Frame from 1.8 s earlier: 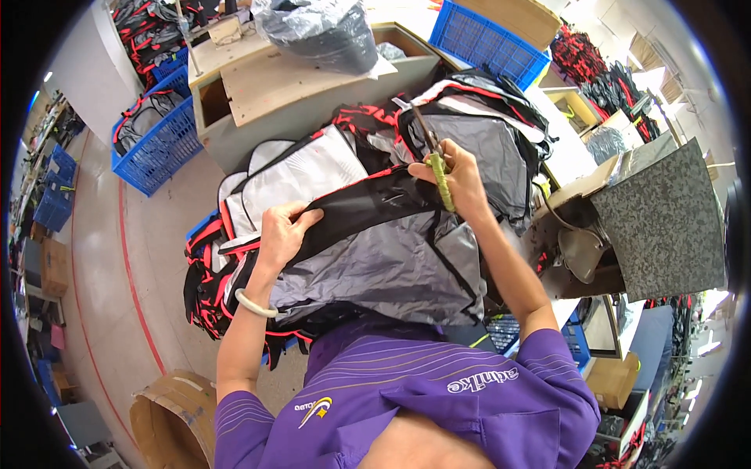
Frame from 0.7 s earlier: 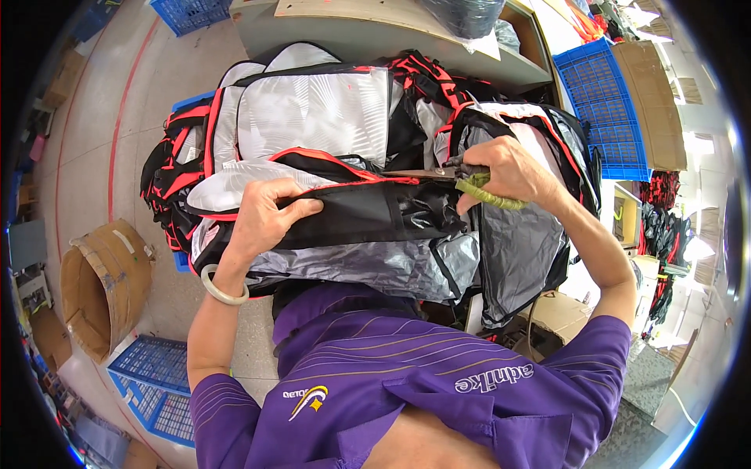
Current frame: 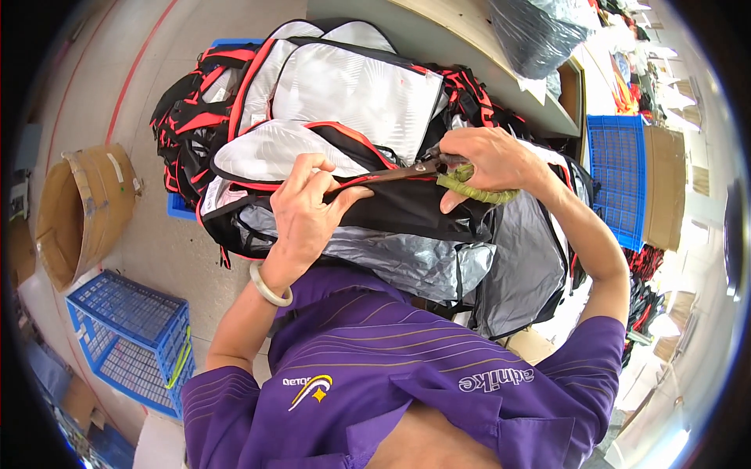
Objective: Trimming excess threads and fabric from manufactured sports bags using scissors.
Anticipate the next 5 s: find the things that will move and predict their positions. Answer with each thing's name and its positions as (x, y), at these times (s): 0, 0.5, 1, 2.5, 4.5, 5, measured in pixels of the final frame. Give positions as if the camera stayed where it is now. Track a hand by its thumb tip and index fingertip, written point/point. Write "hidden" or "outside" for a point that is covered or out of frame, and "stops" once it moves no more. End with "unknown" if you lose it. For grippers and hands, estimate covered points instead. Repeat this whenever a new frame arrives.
scissors with green-wrapped handle: (429, 168) (451, 210) (388, 182) (397, 210) (660, 290) (610, 390)
black, red and gray sports bag: (346, 205) (331, 201) (309, 204) (326, 202) (563, 42) (585, 187)
left hand: (364, 192)/(333, 191) (331, 238)/(309, 233) (324, 270)/(320, 256) (332, 212)/(299, 207) unknown
right hand: (447, 211)/(460, 161) (439, 232)/(453, 200) (376, 209)/(361, 199) (396, 250)/(420, 214) (667, 291)/(650, 265) (618, 389)/(633, 382)

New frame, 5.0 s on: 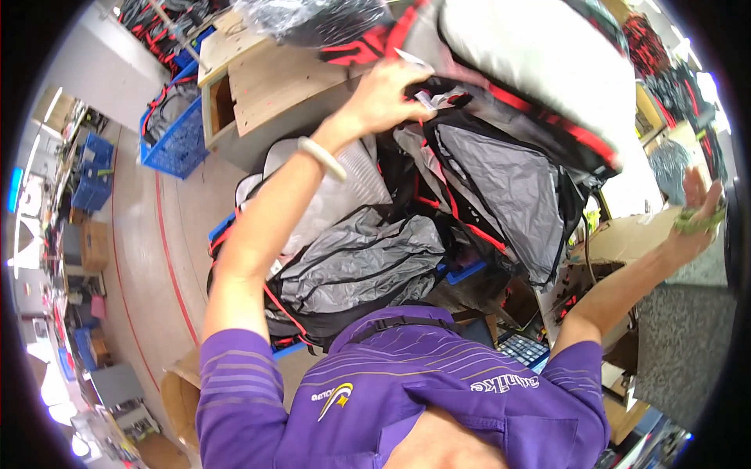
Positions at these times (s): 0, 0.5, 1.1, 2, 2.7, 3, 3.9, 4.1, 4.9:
scissors with green-wrapped handle: (702, 217) (369, 134) (365, 191) (392, 142) (364, 265) (357, 244) (364, 216) (341, 234) (331, 245)
black, red and gray sports bag: (510, 70) (486, 141) stops
black, red and gray sports bag: (340, 240) (328, 235) (307, 261) (192, 327) (316, 309) (307, 301) (308, 297) (307, 299) (302, 303)
left hand: (426, 109)/(422, 77) (356, 268)/(347, 260) (338, 323)/(337, 316) (154, 247)/(160, 235) (315, 310)/(316, 308) (289, 291)/(287, 278) (302, 278)/(303, 272) (302, 280)/(299, 267) (303, 277)/(297, 262)
right hand: (707, 206)/(714, 180) (367, 136)/(373, 130) (357, 202)/(372, 197) (295, 229)/(342, 184) (358, 277)/(358, 249) (346, 262)/(346, 237) (374, 234)/(370, 202) (350, 250)/(347, 216) (338, 263)/(345, 230)

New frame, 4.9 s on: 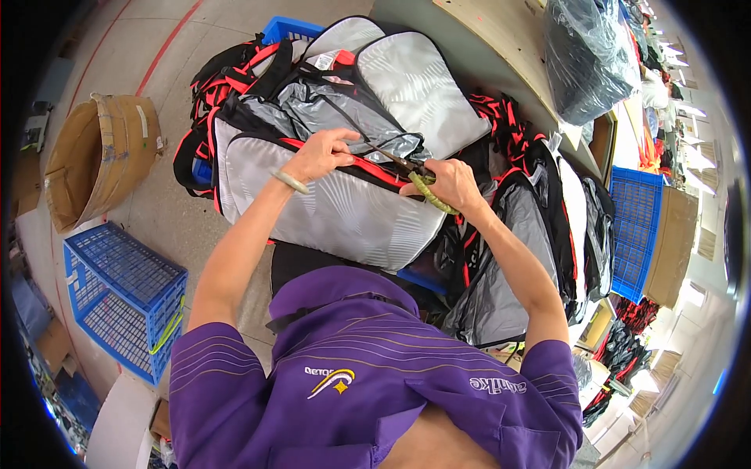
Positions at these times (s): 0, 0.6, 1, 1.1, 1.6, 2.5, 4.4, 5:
scissors with green-wrapped handle: (413, 174) (460, 205) (388, 164) (387, 160) (410, 157) (394, 148) (440, 175) (549, 255)
black, red and gray sports bag: (323, 182) (335, 190) (364, 203) (364, 205) (352, 206) (350, 201) (347, 158) (400, 238)
left hand: (353, 162)/(359, 142) (314, 163)/(302, 164) (342, 187)/(343, 174) (323, 179)/(336, 159) (338, 170)/(339, 160) (342, 175)/(339, 173) (331, 225)/(326, 214) (383, 188)/(362, 186)
right hand: (404, 195)/(435, 178) (445, 215)/(463, 203) (370, 190)/(383, 170) (365, 188)/(379, 168) (383, 187)/(398, 166) (375, 174)/(399, 153) (415, 183)/(439, 192) (514, 252)/(530, 245)

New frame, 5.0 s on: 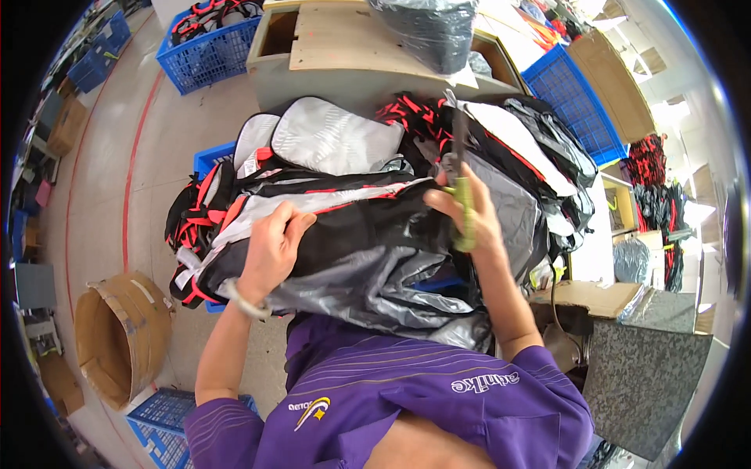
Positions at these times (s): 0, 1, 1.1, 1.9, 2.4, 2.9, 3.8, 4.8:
scissors with green-wrapped handle: (458, 174) (392, 151) (386, 153) (380, 171) (315, 201) (371, 207) (352, 224) (350, 223)
black, red and gray sports bag: (340, 240) (331, 228) (327, 228) (308, 246) (323, 239) (323, 237) (326, 229) (331, 229)
left hand: (310, 218)/(298, 226) (319, 210)/(311, 208) (320, 213)/(309, 212) (280, 262)/(268, 261) (316, 233)/(304, 225) (301, 225)/(287, 222) (303, 228)/(278, 200) (302, 231)/(272, 197)
right hand: (426, 193)/(441, 179) (405, 171)/(400, 132) (400, 168)/(397, 133) (384, 193)/(395, 167) (321, 225)/(321, 204) (364, 230)/(371, 199) (354, 250)/(371, 224) (354, 252)/(369, 223)

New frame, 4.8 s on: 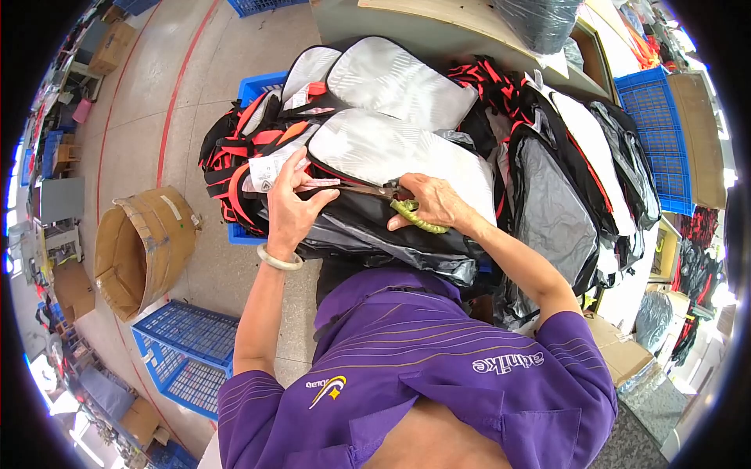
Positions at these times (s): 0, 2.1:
scissors with green-wrapped handle: (393, 195) (676, 388)
black, red and gray sports bag: (370, 199) (666, 234)
left hand: (336, 195)/(308, 151) (628, 204)/(657, 202)
right hand: (389, 229)/(414, 198) (681, 370)/(689, 364)

